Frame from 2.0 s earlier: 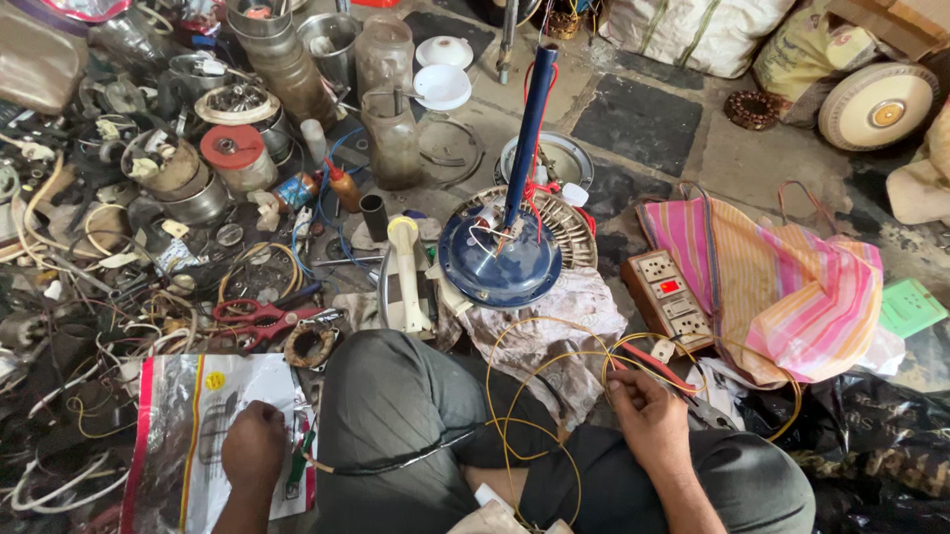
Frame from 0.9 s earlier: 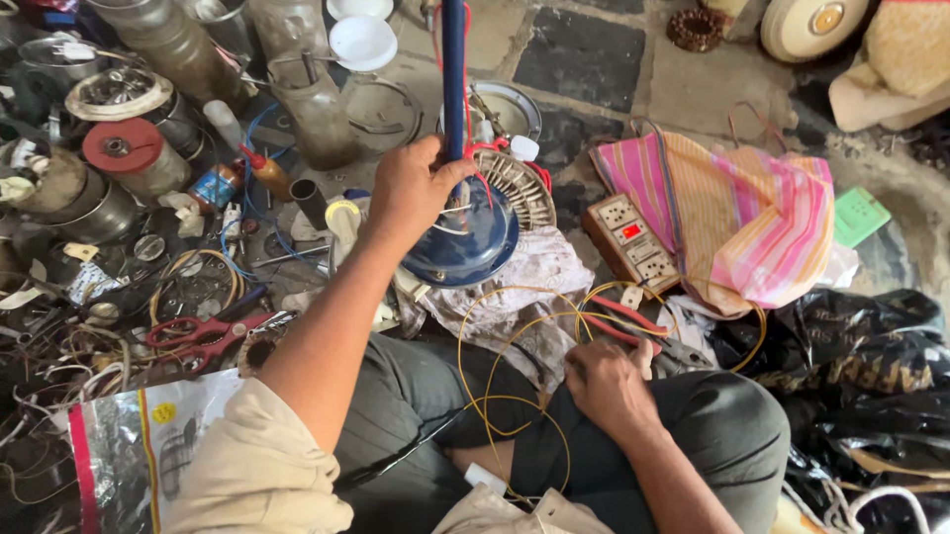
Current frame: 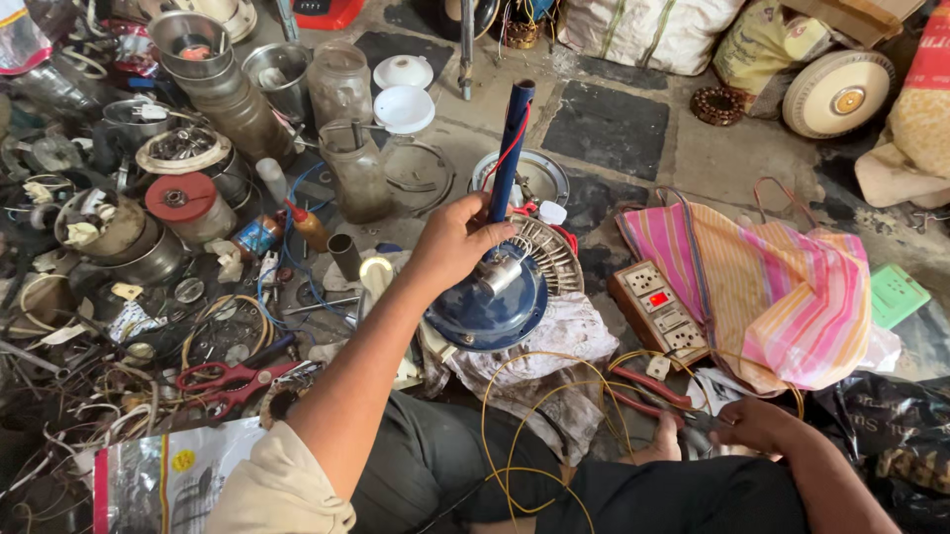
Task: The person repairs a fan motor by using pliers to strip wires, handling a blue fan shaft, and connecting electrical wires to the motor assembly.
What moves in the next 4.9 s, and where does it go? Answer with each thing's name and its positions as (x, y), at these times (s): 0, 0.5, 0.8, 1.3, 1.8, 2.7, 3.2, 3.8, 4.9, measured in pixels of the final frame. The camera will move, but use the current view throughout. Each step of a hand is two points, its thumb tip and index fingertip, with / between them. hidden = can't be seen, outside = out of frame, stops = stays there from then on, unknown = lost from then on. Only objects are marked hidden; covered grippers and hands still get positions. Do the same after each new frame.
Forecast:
red-handled pliers: (675, 409) (804, 423) (899, 417) (694, 364) (456, 303) (476, 306) (480, 289) (362, 304) (472, 284)
blue fan rod with red wire: (508, 160) (512, 160) (517, 153) (519, 161) (530, 161) (514, 168) (505, 170) (543, 154) (522, 150)
left hand: (511, 231)/(505, 215) (504, 210)/(506, 218) (492, 214)/(496, 218) (501, 229)/(501, 220) (475, 217)/(487, 211) (485, 225)/(484, 215) (483, 220)/(486, 204) (487, 229)/(489, 215) (484, 227)/(481, 213)
right hand: (712, 435)/(720, 424) (865, 401)/(871, 392) (866, 390)/(882, 370) (618, 365)/(611, 320) (556, 396)/(505, 340) (523, 370)/(511, 342) (546, 357)/(488, 331) (544, 372)/(505, 349) (567, 366)/(541, 291)

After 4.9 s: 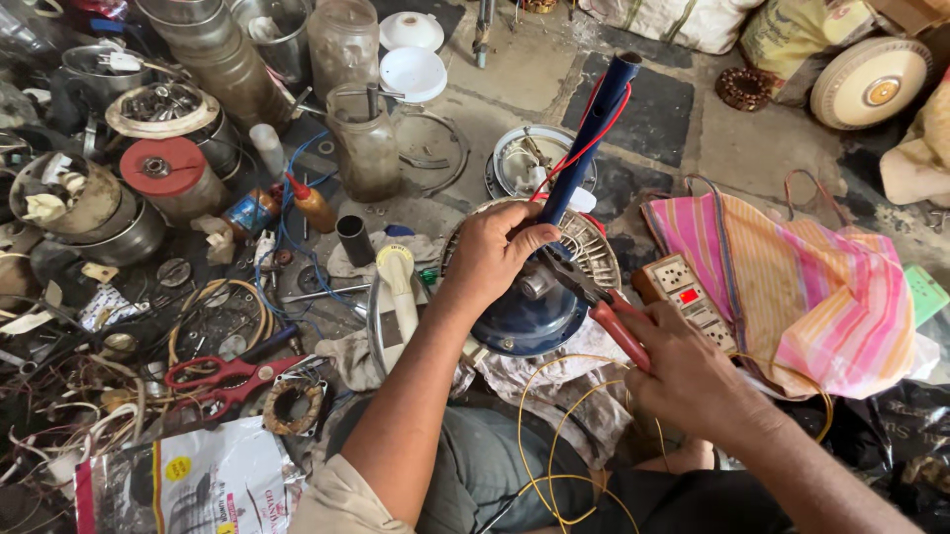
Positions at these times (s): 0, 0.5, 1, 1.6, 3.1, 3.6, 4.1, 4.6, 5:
red-handled pliers: (603, 304) (623, 281) (615, 301) (616, 308) (620, 297) (624, 298) (643, 305) (648, 318) (652, 331)
right hand: (631, 376)/(603, 296) (645, 312)/(644, 281) (652, 349)/(606, 286) (655, 366)/(610, 297) (645, 334)/(629, 288) (669, 347)/(630, 295) (648, 354)/(643, 301) (566, 271)/(580, 248) (555, 254)/(563, 238)

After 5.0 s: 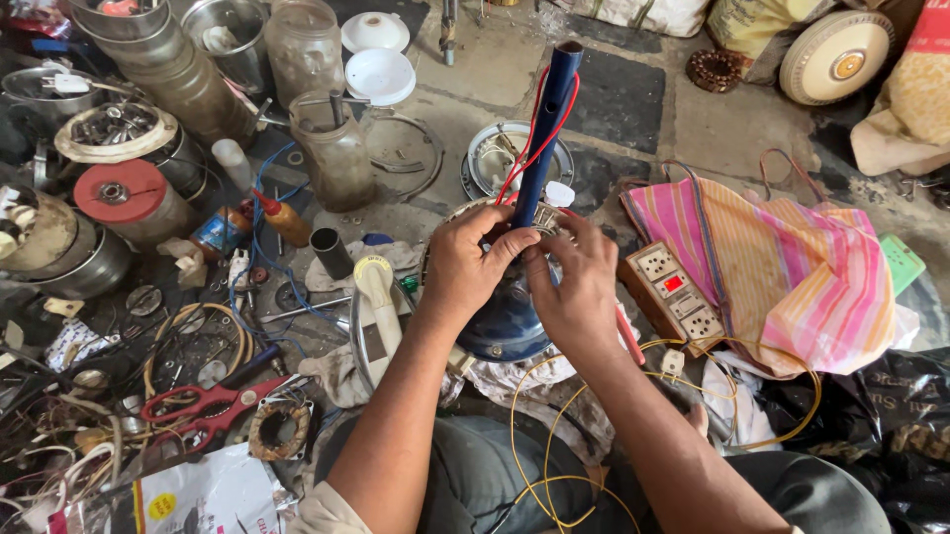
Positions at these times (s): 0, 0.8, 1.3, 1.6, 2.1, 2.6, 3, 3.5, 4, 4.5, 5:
blue fan rod with red wire: (543, 136) (552, 138) (548, 139) (551, 141) (554, 144) (546, 152) (549, 162) (551, 153) (667, 86) (608, 254) (418, 247)
left hand: (538, 234)/(521, 218) (542, 231)/(523, 217) (545, 231)/(529, 213) (544, 231)/(527, 219) (542, 232)/(524, 219) (539, 231)/(520, 217) (505, 247)/(507, 234) (438, 210)/(449, 218) (452, 209)/(453, 200) (625, 400)/(625, 386) (438, 366)/(446, 361)
right hand: (534, 256)/(541, 240) (540, 261)/(556, 239) (531, 263)/(547, 241) (539, 258)/(549, 238) (538, 264)/(543, 248) (534, 260)/(538, 251) (564, 254)/(547, 245) (513, 251)/(533, 239) (589, 185)/(584, 185) (616, 348)/(591, 358) (593, 411)/(585, 393)

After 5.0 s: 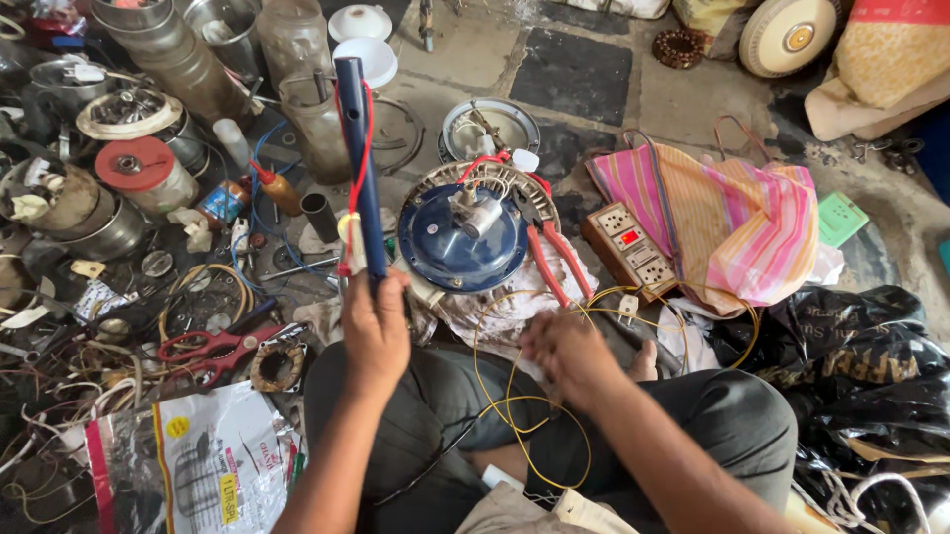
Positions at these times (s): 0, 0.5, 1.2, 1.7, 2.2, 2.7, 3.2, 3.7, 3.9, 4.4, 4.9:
blue fan rod with red wire: (364, 178) (370, 185) (579, 277) (610, 277) (633, 277) (651, 278) (698, 322) (720, 331) (739, 311) (775, 291) (688, 331)
thin blue wire: (251, 200) (251, 200) (244, 203) (239, 205) (154, 80) (128, 43) (166, 54) (188, 99) (71, 171) (523, 294) (488, 242)
left hand: (384, 278)/(396, 279) (384, 279)/(393, 285) (482, 340)/(468, 323) (204, 255)/(201, 255) (90, 139)/(110, 131) (33, 56)/(47, 36) outside (106, 167)/(95, 162) outside (611, 507)/(620, 482) (667, 401)/(657, 358)
right hand: (545, 340)/(537, 325) (533, 268)/(530, 246) (545, 300)/(546, 264) (614, 243)/(614, 231) unknown

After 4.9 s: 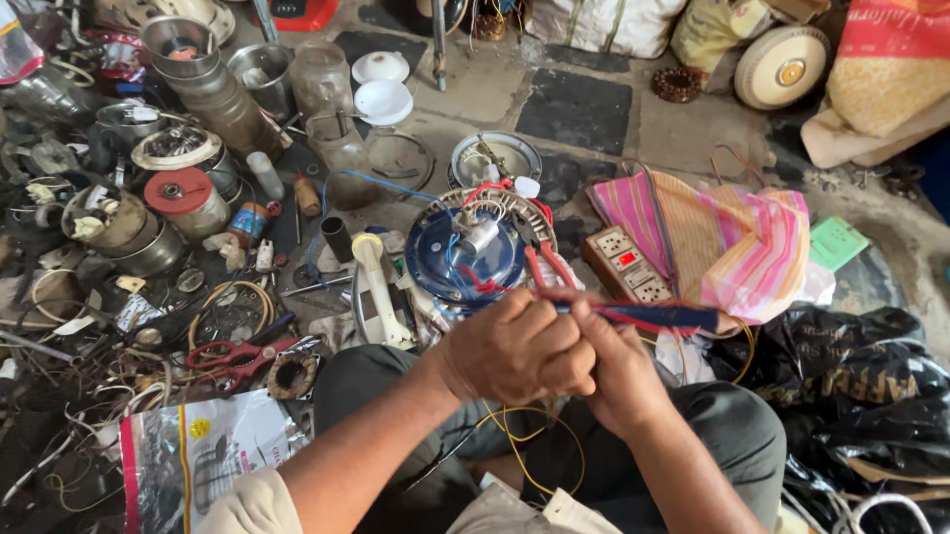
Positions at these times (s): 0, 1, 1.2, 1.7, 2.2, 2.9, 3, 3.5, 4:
red-handled pliers: (543, 260) (543, 260) (543, 260) (543, 260) (543, 260) (534, 263) (548, 254) (535, 310) (547, 314)
blue fan rod with red wire: (609, 311) (451, 321) (419, 440) (469, 412) stops
thin blue wire: (450, 245) (470, 224) (479, 234) (418, 266) (426, 203) (404, 220) (399, 220) (391, 241) (390, 241)
left hand: (596, 375)/(585, 337) (375, 356)/(386, 313) (372, 416)/(385, 409) (475, 270)/(505, 275) (428, 225)/(455, 238) (479, 267)/(476, 271) (492, 263)/(490, 267) (511, 252)/(509, 250) (520, 266)/(514, 263)
right hand: (590, 304)/(558, 304) (654, 314)/(634, 339) (702, 275)/(673, 307) (536, 337)/(516, 372) (506, 354)/(481, 363) (542, 297)/(557, 277) (550, 297)/(556, 285) (545, 378)/(521, 315) (540, 361)/(532, 334)

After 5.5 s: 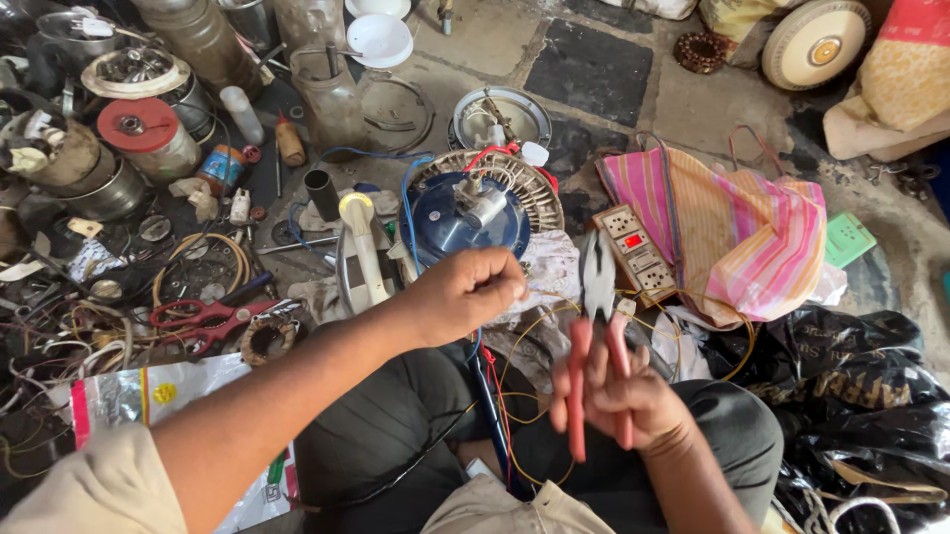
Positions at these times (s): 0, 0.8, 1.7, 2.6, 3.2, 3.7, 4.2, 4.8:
red-handled pliers: (598, 338) (567, 326) (607, 260) (593, 292) (572, 311) (567, 314) (572, 329) (571, 261)
thin blue wire: (408, 208) (420, 210) (450, 223) (420, 237) (416, 240) (415, 243) stops
left hand: (520, 287)/(517, 297) (535, 280)/(523, 288) (538, 300)/(539, 198) (538, 262)/(533, 259) (534, 256)/(527, 257) (537, 263)/(530, 259) (543, 287)/(534, 285) (496, 242)/(511, 254)
right hand: (597, 394)/(587, 374) (564, 388)/(550, 362) (528, 307)/(549, 262) (561, 316)/(553, 299) (552, 349)/(546, 313) (549, 356)/(544, 328) (555, 370)/(548, 352) (565, 297)/(569, 272)

